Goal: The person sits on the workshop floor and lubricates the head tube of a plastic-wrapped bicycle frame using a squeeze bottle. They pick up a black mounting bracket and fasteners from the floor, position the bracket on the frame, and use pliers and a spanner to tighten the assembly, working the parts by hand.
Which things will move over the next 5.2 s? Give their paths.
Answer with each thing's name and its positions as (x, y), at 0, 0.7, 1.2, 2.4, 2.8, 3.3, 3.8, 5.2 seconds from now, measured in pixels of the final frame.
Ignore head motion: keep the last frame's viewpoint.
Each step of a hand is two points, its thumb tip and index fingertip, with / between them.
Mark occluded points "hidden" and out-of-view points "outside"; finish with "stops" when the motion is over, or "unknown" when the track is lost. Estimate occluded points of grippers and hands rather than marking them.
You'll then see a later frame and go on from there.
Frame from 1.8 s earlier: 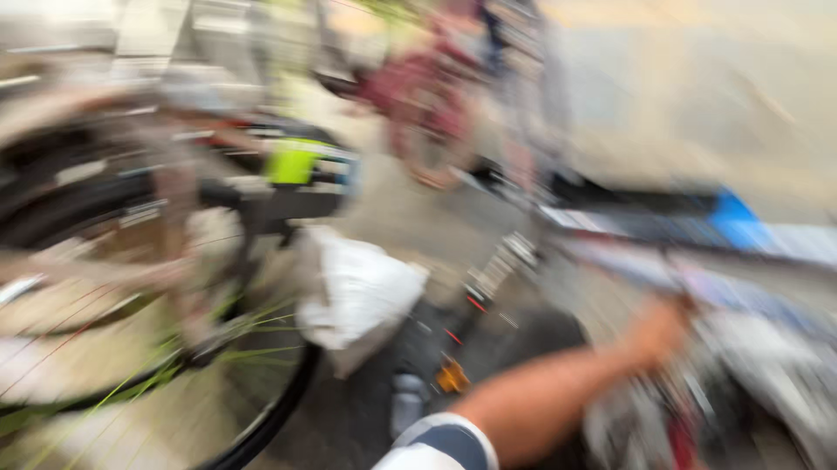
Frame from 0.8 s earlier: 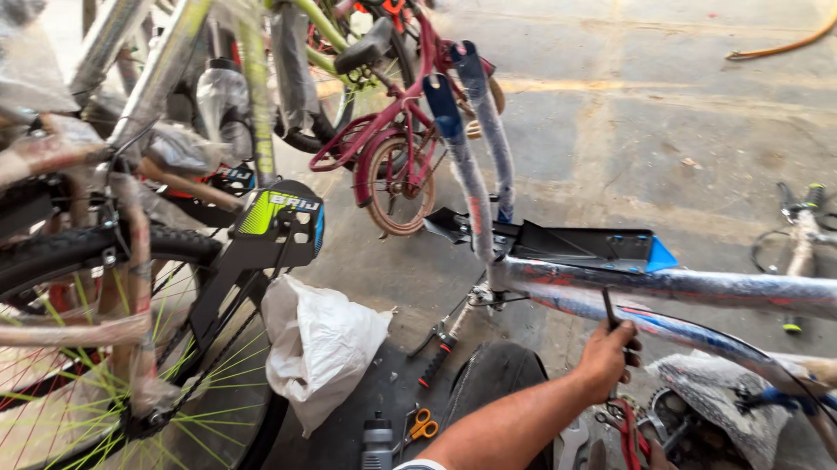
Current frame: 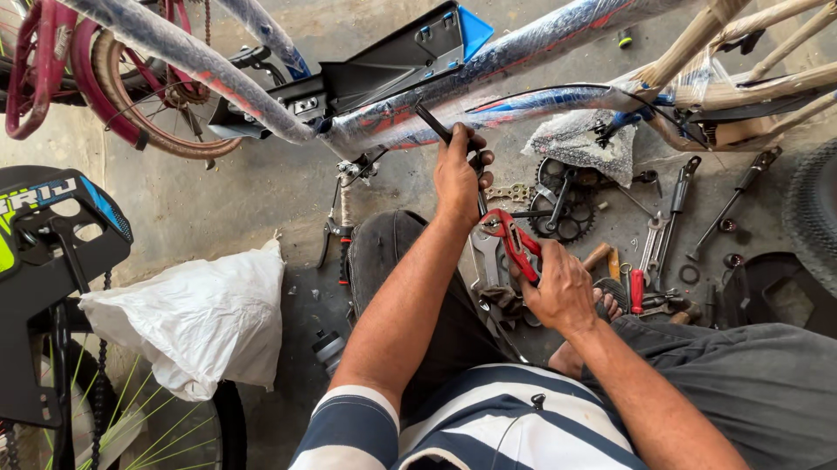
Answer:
black metal mounting bracket: (468, 154) (471, 151) (477, 150) (483, 155) (486, 154) (490, 158) (493, 155) (476, 222)
red-handled pliers: (515, 245) (514, 258) (536, 247) (537, 252) (537, 250) (539, 254) (522, 273) (503, 265)
left hand: (457, 127)/(468, 133) (456, 124)/(473, 130) (465, 126)/(479, 129) (471, 130)/(486, 136) (477, 130)/(490, 135) (483, 133)/(497, 142) (486, 140)/(507, 138) (472, 216)/(473, 205)
right hand: (514, 267)/(538, 245) (502, 277)/(515, 243) (538, 270)/(566, 230) (530, 271)/(564, 234) (531, 270)/(561, 237) (535, 270)/(562, 243) (502, 288)/(523, 280) (585, 364)/(594, 357)

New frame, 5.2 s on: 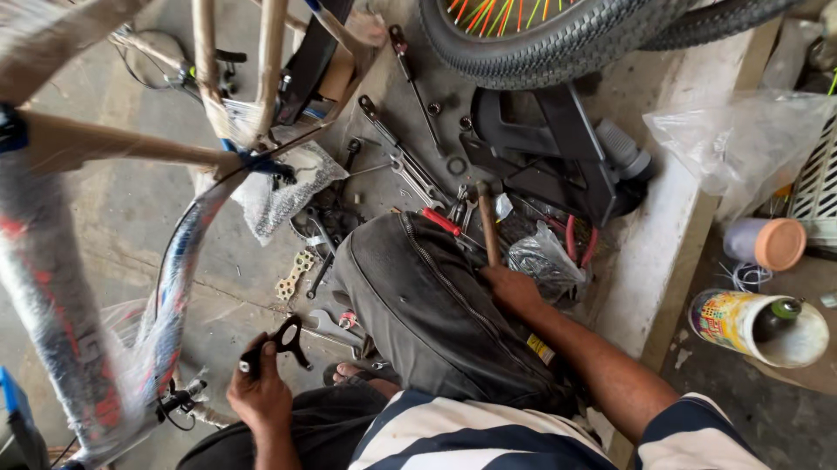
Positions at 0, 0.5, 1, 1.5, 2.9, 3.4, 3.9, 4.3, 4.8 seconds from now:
black metal mounting bracket: (280, 342) (306, 343) (318, 351) (217, 247) (18, 72) (29, 69) stops
small threaded metal bearing cup: (467, 123) (467, 123) hidden hidden (69, 71) (49, 53) (47, 55) (50, 59) (57, 49)
left hand: (269, 347)/(264, 337) (298, 350)/(290, 341) (314, 335)/(305, 328) (229, 221)/(222, 215) outside outside outside outside outside
right hand: (483, 287)/(484, 273) (451, 161)/(456, 147) (452, 108)/(458, 115) (417, 100)/(410, 92) (33, 97)/(45, 55) (19, 89)/(54, 54) (11, 83)/(45, 52) (24, 95)/(50, 50) (60, 96)/(36, 43)

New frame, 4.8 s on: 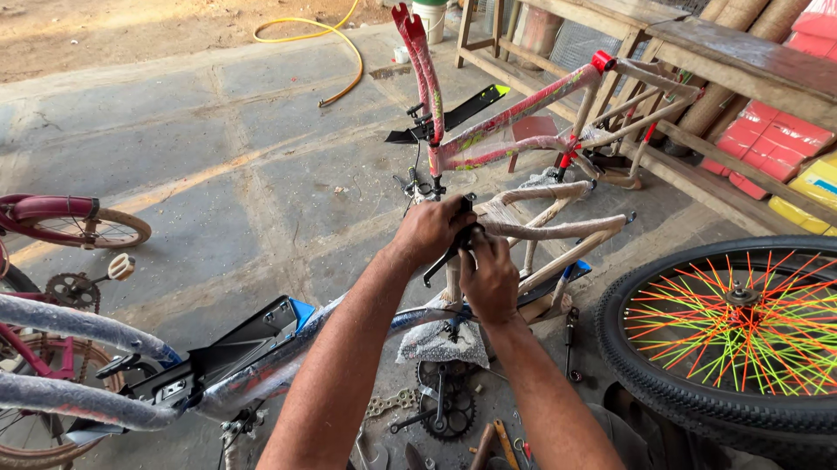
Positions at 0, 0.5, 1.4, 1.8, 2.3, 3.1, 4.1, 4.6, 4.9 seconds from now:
right hand: (461, 249)/(474, 230) (457, 245)/(474, 235) (458, 246)/(477, 230) (462, 237)/(478, 247) (459, 245)/(476, 238) (458, 244)/(475, 237) (462, 238)/(477, 245) (459, 245)/(476, 241) (459, 242)/(475, 237)

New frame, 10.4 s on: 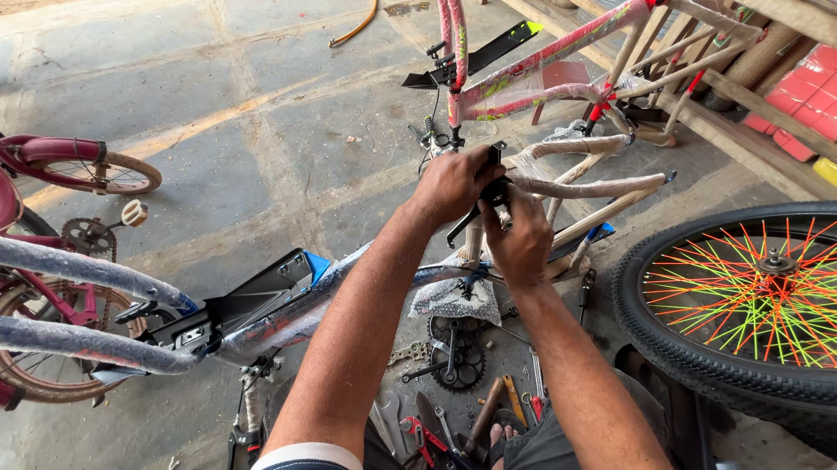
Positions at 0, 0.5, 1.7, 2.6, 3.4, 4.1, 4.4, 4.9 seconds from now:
left hand: (501, 170)/(487, 168) (502, 170)/(488, 168) (483, 188)/(484, 173) (485, 188)/(459, 174) stops

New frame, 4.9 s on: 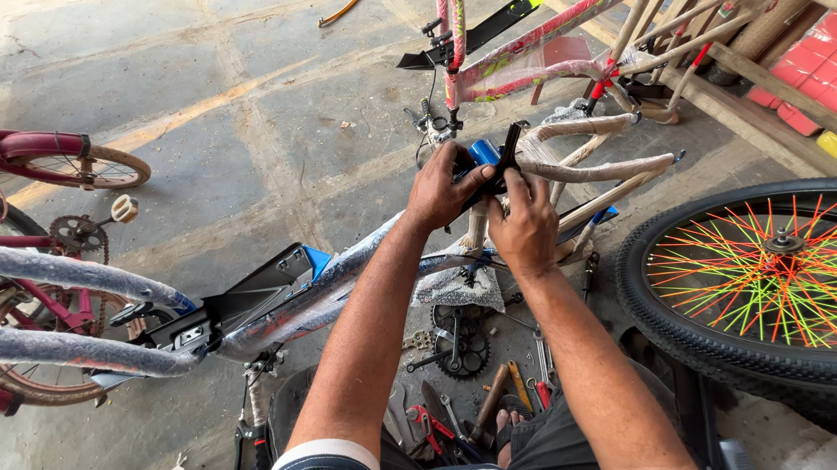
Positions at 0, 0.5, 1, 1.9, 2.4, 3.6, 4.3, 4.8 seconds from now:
right hand: (491, 195)/(511, 170) (490, 192)/(508, 172) (492, 184)/(510, 174) (498, 178)/(515, 188) (494, 195)/(514, 180) (492, 180)/(511, 177) (490, 186)/(510, 175) (491, 189)/(515, 169)

